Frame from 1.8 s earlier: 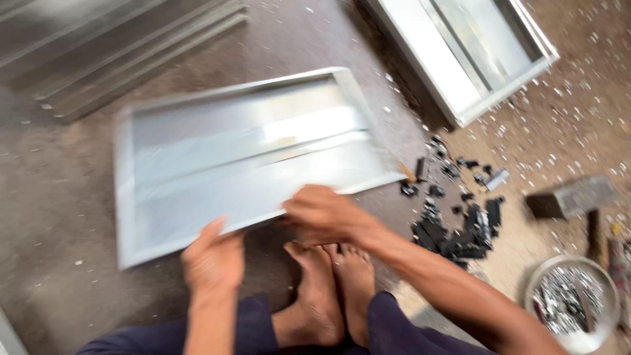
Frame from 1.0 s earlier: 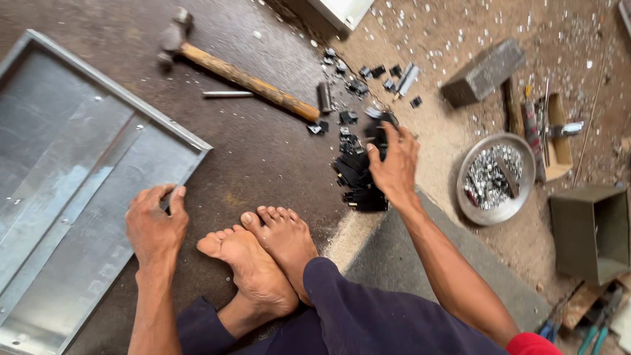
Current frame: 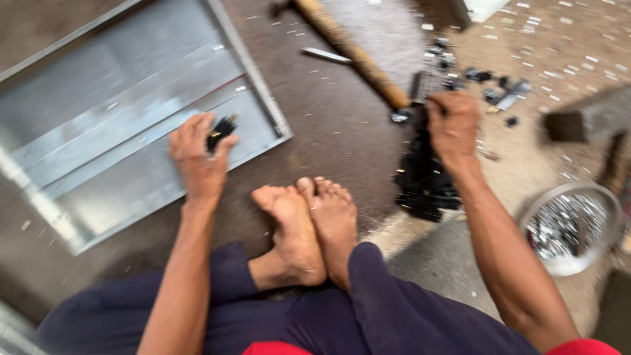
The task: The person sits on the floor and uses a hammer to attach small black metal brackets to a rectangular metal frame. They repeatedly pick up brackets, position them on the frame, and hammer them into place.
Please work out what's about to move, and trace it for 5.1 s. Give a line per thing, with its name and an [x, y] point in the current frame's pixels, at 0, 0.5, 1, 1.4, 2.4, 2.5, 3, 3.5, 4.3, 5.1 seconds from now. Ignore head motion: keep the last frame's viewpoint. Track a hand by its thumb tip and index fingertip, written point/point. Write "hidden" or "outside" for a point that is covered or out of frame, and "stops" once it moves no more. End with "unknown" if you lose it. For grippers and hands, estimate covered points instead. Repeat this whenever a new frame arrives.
wooden-handled hammer: [343, 47] [343, 47] [343, 47] [343, 47] [343, 47] [354, 65] [312, 113] [303, 116] [380, 170] [402, 134]
black latch bracket with brass bolt: [221, 132] [213, 148] [244, 116] [253, 107] [264, 98] [264, 97] [262, 101] [259, 101] [264, 96] [264, 96]
thin steel punch: [326, 55] [326, 55] [326, 55] [326, 55] [326, 55] [326, 55] [326, 55] [326, 55] hidden [261, 81]
left hand: [228, 137]/[213, 121] [217, 153]/[210, 147] [245, 123]/[243, 114] [259, 121]/[250, 107] [269, 106]/[258, 96] [268, 107]/[258, 97] [263, 108]/[257, 105] [260, 106]/[253, 107] [259, 33]/[254, 53] [272, 87]/[271, 82]
right hand: [428, 105]/[431, 98] [426, 104]/[423, 102] [290, 122]/[287, 115] [286, 92]/[279, 79] [336, 88]/[347, 75] [359, 84]/[375, 68] [346, 158]/[351, 171] [330, 157]/[339, 169] [397, 211]/[403, 233] [380, 165]/[384, 176]

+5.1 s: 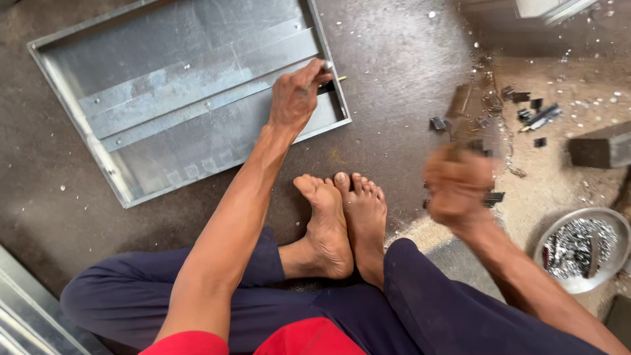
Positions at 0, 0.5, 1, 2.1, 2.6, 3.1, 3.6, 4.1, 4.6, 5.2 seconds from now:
rectangular sheet-metal frame: [192, 89] [192, 89] [192, 89] [192, 89] [192, 89] [192, 89] [192, 89] [192, 89] [192, 89] [111, 108]
wooden-handled hammer: [461, 133] [432, 120] [495, 171] [441, 101] [422, 112] [428, 162] [472, 169] stops
thin steel punch: [326, 66] [319, 67] hidden [401, 71] stops
short thick steel cylinder: [459, 100] [459, 100] hidden [327, 69] [332, 65] [344, 103] [357, 142] stops
left hand: [326, 75]/[325, 70] [339, 75]/[331, 64] [478, 98]/[483, 100] [324, 73]/[329, 55] [321, 71]/[331, 55] [323, 98]/[313, 89] [335, 142]/[306, 86] [359, 17]/outside [336, 118]/[321, 106] [283, 75]/[259, 68]
right hand: [437, 160]/[432, 172] [431, 175]/[424, 183] [483, 236]/[471, 251] [433, 172]/[424, 167] [414, 152]/[412, 164] [434, 208]/[444, 214] [473, 91]/[474, 88] [473, 94]/[475, 93] [395, 124]/[396, 114] [325, 81]/[330, 42]

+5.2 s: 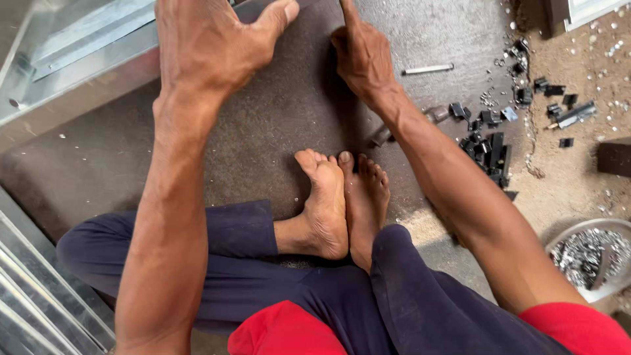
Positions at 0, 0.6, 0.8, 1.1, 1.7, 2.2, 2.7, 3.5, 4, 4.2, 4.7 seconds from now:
rectangular sheet-metal frame: [99, 44] [212, 68] [214, 70] [211, 66] [210, 61] [205, 57] [204, 55] [202, 45] [189, 43] stops
wooden-handled hammer: [426, 143] [419, 155] [410, 128] [350, 81] [352, 78] [361, 83] [348, 79] [397, 48] [415, 74] [465, 80] [430, 52]
thin steel punch: [428, 69] [428, 69] [428, 69] [428, 69] [428, 69] [428, 69] [428, 69] [428, 69] [428, 69] [429, 29] [322, 14]
left hand: [286, 26]/[259, 16] [304, 104]/[295, 95] [303, 106]/[296, 98] [304, 104]/[298, 98] [306, 105]/[302, 98] [309, 108]/[303, 100] [312, 106]/[307, 97] [326, 23]/[309, 21] [376, 22]/[377, 9] [411, 32]/[424, 21] [323, 26]/[324, 24]
right hand: [336, 46]/[344, 0] [435, 197]/[454, 194] [436, 185]/[439, 178] [389, 140]/[387, 153] [386, 136]/[390, 160] [394, 140]/[396, 163] [392, 135]/[389, 154] [399, 132]/[394, 148] [418, 149]/[409, 167] [452, 156]/[431, 176] [446, 137]/[425, 158]

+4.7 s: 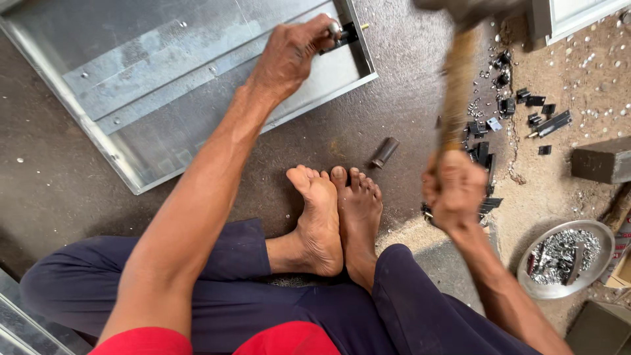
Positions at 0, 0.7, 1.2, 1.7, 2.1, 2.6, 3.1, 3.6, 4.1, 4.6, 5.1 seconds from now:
rectangular sheet-metal frame: [197, 61] [197, 61] [197, 61] [197, 61] [197, 61] [193, 29] [78, 1] [167, 53] [188, 86] [186, 72] [186, 72]
wooden-handled hammer: [457, 84] [389, 97] [395, 99] [417, 128] [454, 115] [438, 119] stops
black latch bracket with brass bolt: hidden hidden hidden hidden hidden hidden hidden hidden [459, 158] [265, 23] outside
thin steel punch: [334, 30] outside outside outside [421, 149] stops
left hand: [328, 37]/[330, 36] [318, 28]/[292, 2] [321, 38]/outside [325, 38]/outside [339, 32]/outside [306, 106]/[282, 67] [176, 195]/[102, 69] [270, 131]/[253, 119] [318, 154]/[317, 144] [252, 53]/[248, 16] [284, 33]/[293, 11]
right hand: [459, 160]/[433, 176] [406, 154]/[402, 177] [410, 152]/[404, 169] [422, 175]/[418, 187] [456, 158]/[466, 161] [366, 133]/[374, 108] [328, 101]/[332, 71] [461, 137]/[472, 127] [430, 171]/[433, 167] [482, 68]/[486, 65] [410, 32]/[406, 27]

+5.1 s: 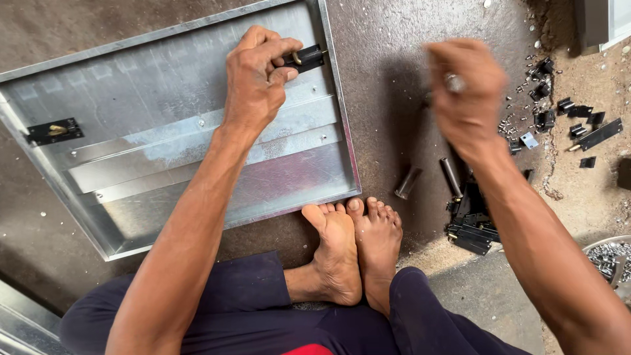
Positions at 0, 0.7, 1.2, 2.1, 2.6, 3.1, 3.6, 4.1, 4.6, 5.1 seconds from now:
wooden-handled hammer: [470, 144] [470, 144] [456, 127] [379, 72] [447, 74] [567, 110] [559, 83] [481, 75] [471, 113] [457, 134]
black latch bracket with brass bolt: [303, 59] [307, 38] [326, 49] [308, 63] [334, 54] stops
thin steel punch: [451, 177] hidden hidden hidden hidden [437, 86] [341, 16] [342, 24] [525, 140] [525, 140]
short thick steel cylinder: [407, 181] [407, 181] [407, 181] [407, 181] [407, 181] [407, 181] [407, 181] [407, 181] [407, 181] [322, 10]
left hand: [294, 71]/[302, 49] [308, 63]/[300, 46] [323, 57]/[315, 43] [310, 54]/[307, 60] [347, 82]/[346, 74] [403, 87]/[422, 82] [342, 19]/[344, 6] [339, 29]/[344, 10] [385, 131]/[410, 131] [340, 23]/outside
right hand: [434, 58]/[429, 54] [329, 67]/[343, 61] [429, 134]/[458, 114] [399, 126]/[408, 146] [447, 138]/[453, 158] [541, 173]/[521, 195] [545, 158]/[511, 173] [461, 151]/[464, 170] [479, 163]/[474, 193] [466, 182]/[467, 209]

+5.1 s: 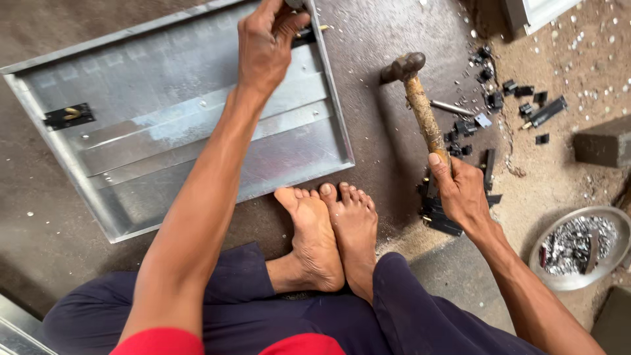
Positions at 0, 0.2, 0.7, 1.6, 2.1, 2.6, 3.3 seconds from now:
rectangular sheet-metal frame: [185, 113] [185, 113] [185, 113] [185, 113] [201, 98] [207, 102] [161, 125]
wooden-handled hammer: [423, 116] [416, 115] [435, 98] [445, 169] [439, 182] stops
short thick steel cylinder: [295, 5] [307, 1] [323, 16] [457, 87] stops
left hand: [312, 21]/[313, 1] [311, 14]/outside [321, 27]/[324, 4] [321, 48]/[305, 20] [301, 36]/[288, 25] [288, 164]/[274, 140] [242, 155]/[220, 172]
right hand: [435, 158]/[440, 185] [430, 154]/[435, 185] [414, 112]/[420, 137] [467, 195]/[475, 195] [484, 64]/[483, 64] [443, 172]/[443, 166] [339, 106]/[342, 74]

